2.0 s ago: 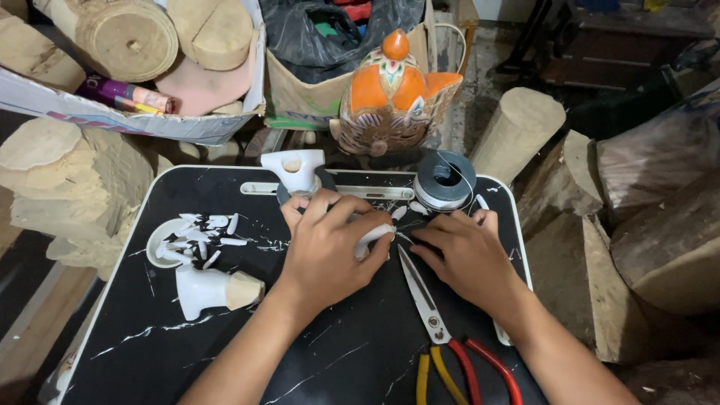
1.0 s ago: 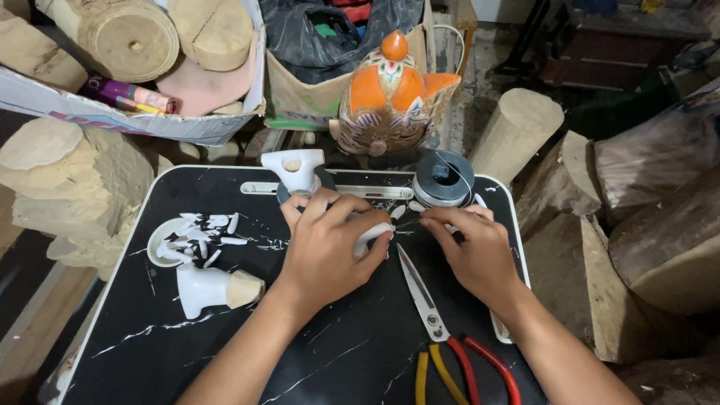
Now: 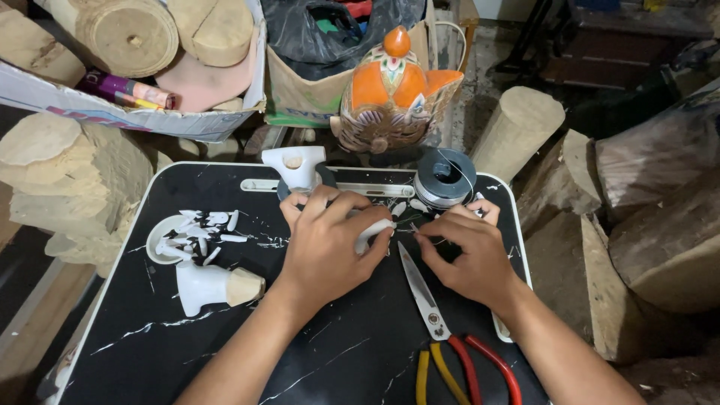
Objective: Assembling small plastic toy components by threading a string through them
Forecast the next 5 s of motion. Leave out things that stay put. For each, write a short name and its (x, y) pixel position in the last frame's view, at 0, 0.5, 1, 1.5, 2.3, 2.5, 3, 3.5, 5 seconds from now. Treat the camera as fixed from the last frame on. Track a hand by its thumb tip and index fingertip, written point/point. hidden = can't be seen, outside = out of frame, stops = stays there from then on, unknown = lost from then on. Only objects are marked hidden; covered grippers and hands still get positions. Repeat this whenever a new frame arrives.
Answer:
length of thin white string: (413, 227) (413, 227) (408, 229) (408, 227) (417, 234) (415, 232) (416, 227) (413, 223) (430, 213)
right hand: (416, 236)/(418, 240) (415, 234)/(414, 235) (419, 228)/(411, 223) (420, 228)/(413, 206) (433, 247)/(433, 210) (428, 245)/(428, 201) (427, 240)/(430, 194) (423, 237)/(430, 197) (455, 201)/(453, 190)

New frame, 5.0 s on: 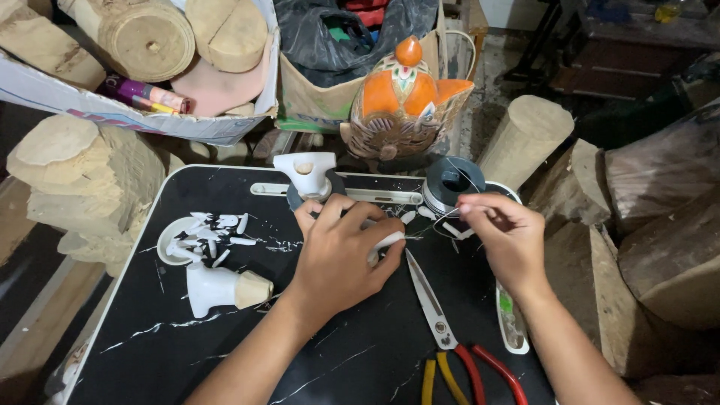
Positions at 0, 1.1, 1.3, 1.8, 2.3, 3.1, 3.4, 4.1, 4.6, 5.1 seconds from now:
length of thin white string: (439, 220) (426, 229) (425, 232) (421, 242) (423, 236) (427, 231) (445, 217) (443, 215) (436, 218) (437, 229)
right hand: (464, 209)/(463, 198) (456, 240)/(450, 231) (455, 248)/(444, 251) (422, 285)/(422, 265) (432, 245)/(427, 239) (428, 249)/(437, 234) (471, 230)/(479, 221) (473, 236)/(465, 215) (466, 233)/(464, 223) (470, 229)/(471, 220)

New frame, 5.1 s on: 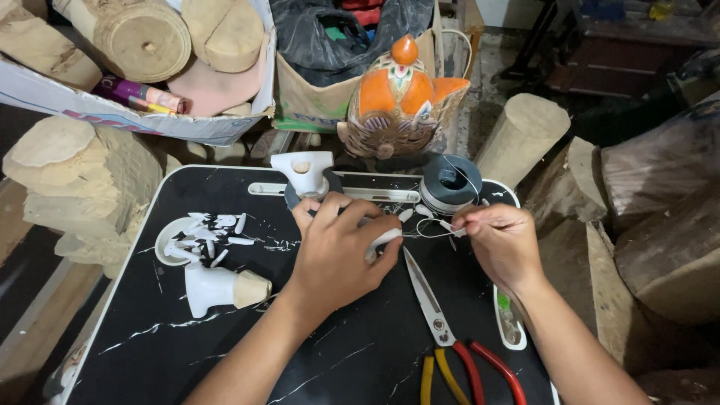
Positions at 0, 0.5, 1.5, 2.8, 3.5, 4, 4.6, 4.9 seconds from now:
length of thin white string: (434, 226) (432, 226) (415, 248) stops
right hand: (467, 226)/(468, 218) (464, 222)/(464, 219) (413, 241)/(410, 236) (420, 237)/(411, 234) (417, 240)/(412, 234) (414, 243)/(412, 235) (411, 241)/(409, 232) (411, 238)/(409, 230)

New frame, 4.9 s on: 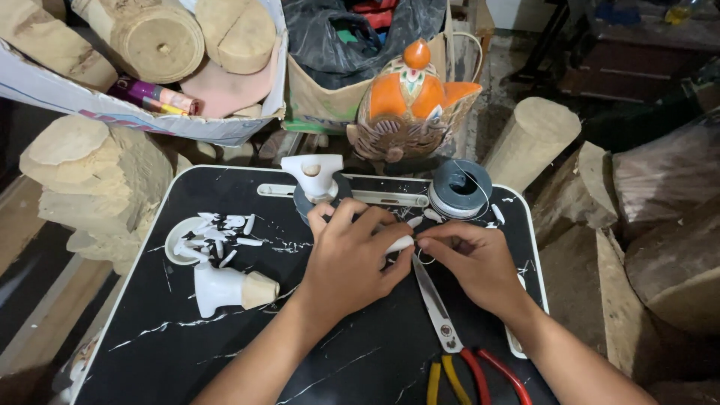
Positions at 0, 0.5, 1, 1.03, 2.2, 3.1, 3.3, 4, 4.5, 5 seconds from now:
white toy torso with jointed arm pieces: (397, 246) (397, 246) (397, 246) (397, 246) (382, 256) (385, 257) (385, 257) (391, 245) (388, 238) (385, 237)
length of thin white string: (424, 255) (423, 255) (421, 255) (421, 255) (413, 257) (415, 258) (415, 258) (433, 237) (451, 216) (460, 213)
left hand: (410, 242)/(409, 235) (410, 243)/(409, 234) (410, 244)/(409, 235) (410, 244)/(409, 234) (379, 268)/(378, 250) (384, 252)/(376, 258) (381, 251)/(372, 256) (387, 223)/(378, 226) (387, 212)/(378, 212) (374, 214)/(365, 217)
right hand: (420, 243)/(417, 235) (420, 248)/(420, 239) (418, 247)/(416, 240) (418, 247)/(417, 240) (419, 259)/(412, 251) (417, 262)/(410, 252) (416, 262)/(410, 253) (454, 217)/(448, 209) (485, 196)/(476, 186) (500, 201)/(488, 196)

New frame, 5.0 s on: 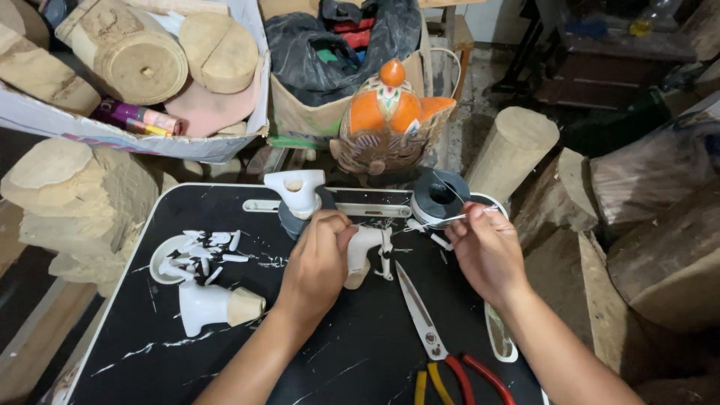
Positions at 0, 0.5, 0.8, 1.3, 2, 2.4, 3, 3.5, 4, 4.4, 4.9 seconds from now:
length of thin white string: (439, 223) (419, 243) (405, 246) (407, 248) (398, 251) (414, 255) (421, 244) (414, 247) (414, 247) (407, 245) (426, 276)
left hand: (354, 227)/(345, 230) (352, 230)/(348, 240) (354, 231)/(350, 240) (351, 230)/(347, 240) (355, 235)/(350, 241) (354, 232)/(350, 241) (352, 232)/(348, 238) (353, 233)/(349, 240) (355, 233)/(350, 239) (359, 234)/(356, 244) (367, 241)/(360, 250)
right hand: (476, 210)/(464, 205) (439, 224)/(433, 214) (420, 241)/(413, 230) (416, 258)/(414, 245) (397, 246)/(395, 249) (406, 260)/(410, 245) (423, 246)/(425, 246) (415, 253)/(419, 253) (416, 250)/(419, 251) (412, 246)/(412, 235) (407, 252)/(396, 236)

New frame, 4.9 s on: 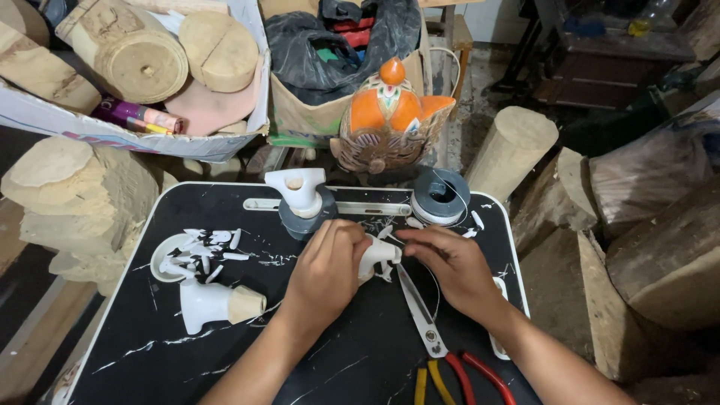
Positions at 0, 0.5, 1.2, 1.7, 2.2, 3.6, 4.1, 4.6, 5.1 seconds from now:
length of thin white string: (428, 273) (415, 276) (405, 258) (407, 262) (406, 268) (417, 238) (406, 249) (407, 267) (410, 268)
left hand: (370, 237)/(363, 247) (371, 236)/(364, 246) (363, 234)/(356, 240) stops
right hand: (409, 249)/(398, 233) (412, 247)/(407, 243) (416, 260)/(413, 251) (414, 273)/(402, 273) (403, 297)/(403, 282) (455, 226)/(434, 235) (429, 257)/(419, 246) (417, 272)/(406, 268) (412, 288)/(402, 268)

